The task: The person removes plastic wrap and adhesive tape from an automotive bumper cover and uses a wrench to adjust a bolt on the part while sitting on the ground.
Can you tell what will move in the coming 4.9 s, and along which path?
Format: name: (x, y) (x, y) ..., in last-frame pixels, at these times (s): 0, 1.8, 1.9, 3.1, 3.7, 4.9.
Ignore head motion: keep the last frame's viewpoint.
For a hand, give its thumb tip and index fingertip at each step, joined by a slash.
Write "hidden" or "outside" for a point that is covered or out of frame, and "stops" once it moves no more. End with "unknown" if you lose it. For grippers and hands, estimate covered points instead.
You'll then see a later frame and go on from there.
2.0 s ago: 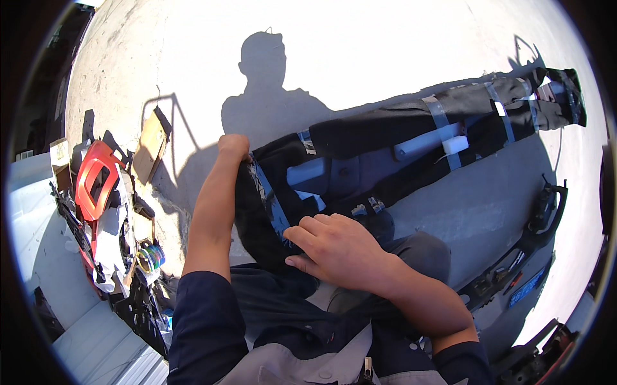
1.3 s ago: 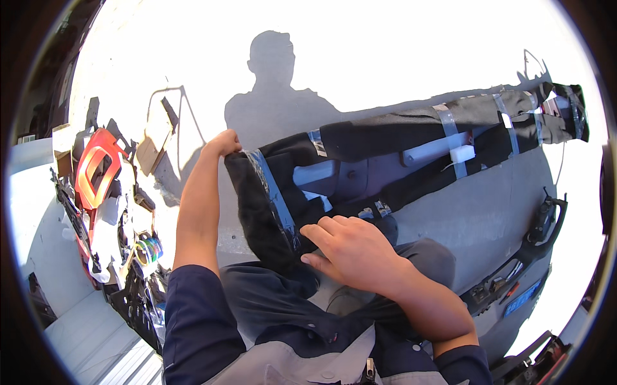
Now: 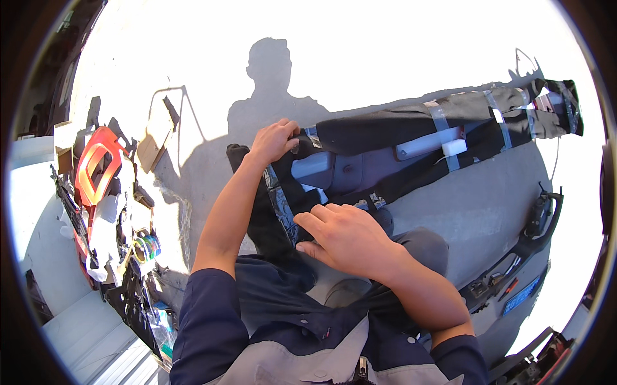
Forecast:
bumper wrapped in black cloth: (403, 156) (346, 129) (345, 128) (418, 148) (432, 169) (432, 169)
long strip of clear yellowish tape: (313, 137) hidden hidden (293, 262) (198, 331) (323, 234)
left hand: (295, 141)/(292, 136) (250, 175)/(250, 176) (248, 183)/(248, 183) (108, 362)/(125, 368) (184, 293)/(187, 284) (305, 194)/(315, 168)
right hand: (307, 244)/(311, 222) (365, 159)/(372, 154) (366, 157)/(373, 152) (389, 180)/(389, 166) (402, 177)/(404, 165) (313, 165)/(326, 177)

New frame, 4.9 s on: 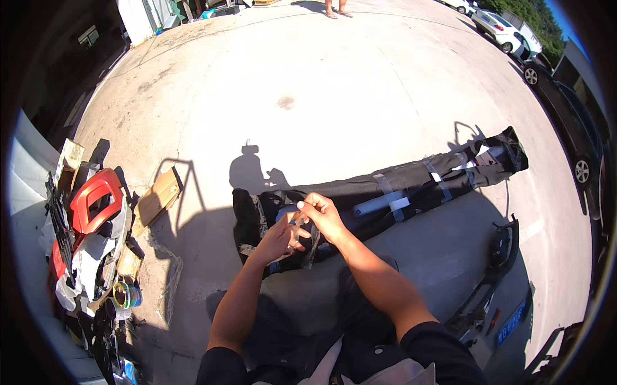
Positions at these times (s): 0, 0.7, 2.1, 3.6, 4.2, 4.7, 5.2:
long strip of clear yellowish tape: (307, 236) (314, 240) (267, 221) (314, 232) (283, 217) (289, 229) (253, 212)
left hand: (292, 229)/(299, 214) (304, 237)/(297, 217) (269, 218)/(267, 215) (306, 251)/(302, 228) (263, 217)/(269, 208) (293, 231)/(287, 201) (272, 222)/(269, 196)
right hand: (299, 204)/(306, 213) (310, 196)/(309, 190) (268, 225)/(267, 235) (313, 186)/(317, 180) (305, 197)/(298, 191) (295, 192)/(267, 201) (267, 211)/(248, 217)

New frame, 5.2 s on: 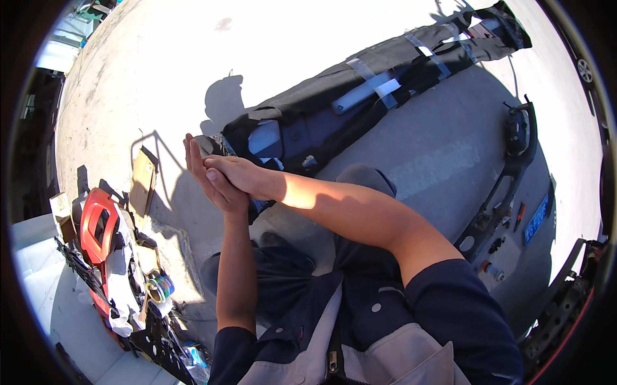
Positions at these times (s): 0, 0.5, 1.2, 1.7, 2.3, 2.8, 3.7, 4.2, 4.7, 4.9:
long strip of clear yellowish tape: (198, 162) (170, 159) hidden hidden hidden hidden hidden hidden hidden hidden
wide band of clear bluish tape: (226, 146) (226, 146) (226, 146) (243, 172) (212, 174) (208, 172) (220, 151) (226, 173) (248, 177) (243, 173)
left hand: (208, 172)/(197, 141) (179, 165)/(157, 155) (241, 177)/(230, 177) (251, 173)/(249, 169) (252, 176)/(259, 174) (252, 186)/(262, 188) (238, 194)/(250, 203) (259, 192)/(268, 195) (265, 189)/(269, 187) (256, 187)/(262, 189)
right hand: (210, 156)/(197, 171) (241, 100)/(226, 112) (263, 75)/(243, 89) (248, 88)/(234, 104) (246, 155)/(254, 154) (247, 173)/(257, 182) (231, 172)/(238, 176) (247, 151)/(258, 162) (394, 122)/(393, 130) (410, 221)/(413, 224)

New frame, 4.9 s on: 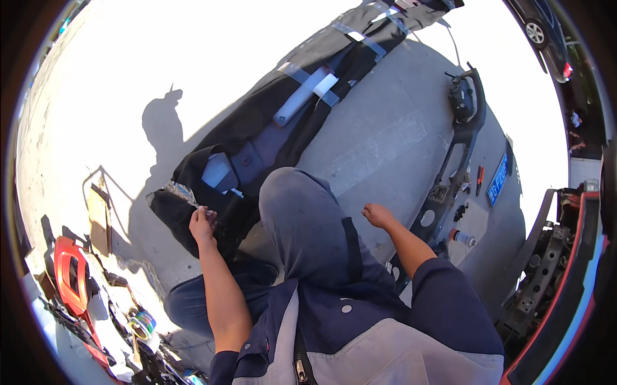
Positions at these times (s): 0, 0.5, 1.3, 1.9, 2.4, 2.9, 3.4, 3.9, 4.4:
wide band of clear bluish tape: (185, 194) (182, 196) (186, 195) (197, 205) (197, 205) (197, 205) (197, 205) (197, 205) hidden
left hand: (204, 203)/(211, 205) (189, 208)/(195, 208) (195, 205)/(197, 204) (118, 229)/(115, 220) (247, 311)/(248, 310) (182, 298)/(181, 292) (182, 206)/(181, 200) (172, 214)/(172, 211) (170, 219)/(170, 215)
right hand: (367, 210)/(371, 212) (350, 247)/(350, 250) (357, 235)/(356, 238) (230, 172)/(231, 162) (244, 189)/(240, 179) (240, 193)/(240, 176) (329, 211)/(322, 181) (419, 231)/(415, 231) (428, 223)/(425, 220)

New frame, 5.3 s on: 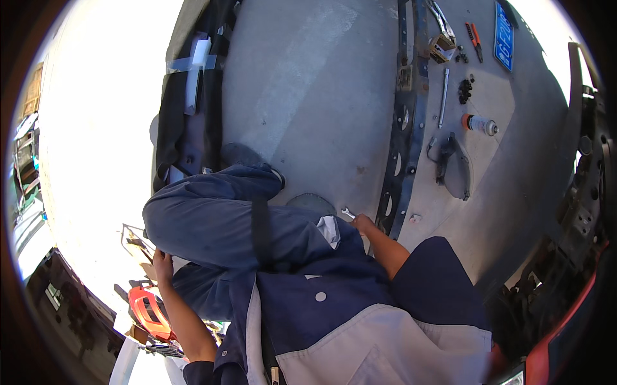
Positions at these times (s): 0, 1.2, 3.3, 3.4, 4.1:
small silver open-end wrench: (352, 216) hidden (175, 226) (174, 227) (185, 218)
left hand: (167, 245)/(169, 245) (170, 253)/(170, 248) (207, 204)/(211, 200) stops
right hand: (347, 223)/(352, 225) (350, 208)/(358, 203) (188, 208)/(189, 206) (187, 210)/(189, 208) (197, 200)/(198, 199)

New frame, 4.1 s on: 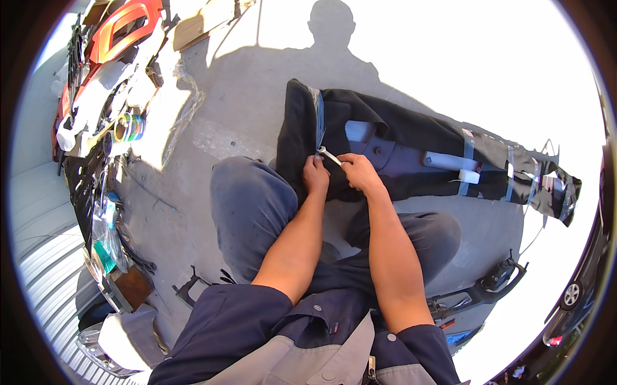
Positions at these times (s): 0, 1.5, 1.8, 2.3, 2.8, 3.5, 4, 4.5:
bumper wrapped in black cloth: (429, 161) (429, 161) (429, 161) (429, 161) (429, 161) (443, 134) (417, 148) (419, 158)
wide band of clear bluish tape: (319, 130) (314, 133) (315, 134) (318, 127) (319, 156) (254, 119) (240, 44) hidden
small silver open-end wrench: (332, 157) (325, 158) (325, 161) (325, 160) (316, 126) (336, 96) (301, 187) (300, 177)
left hand: (317, 156)/(321, 159) (311, 160)/(313, 163) (314, 159)/(314, 160) (349, 199)/(343, 200) (312, 161)/(313, 172) (224, 132)/(222, 129) outside unknown
right hand: (344, 164)/(339, 158) (334, 168)/(332, 162) (333, 168)/(330, 162) (333, 169)/(328, 161) (323, 146)/(327, 143) (338, 129)/(350, 127) (326, 201)/(320, 195) (317, 186)/(313, 183)

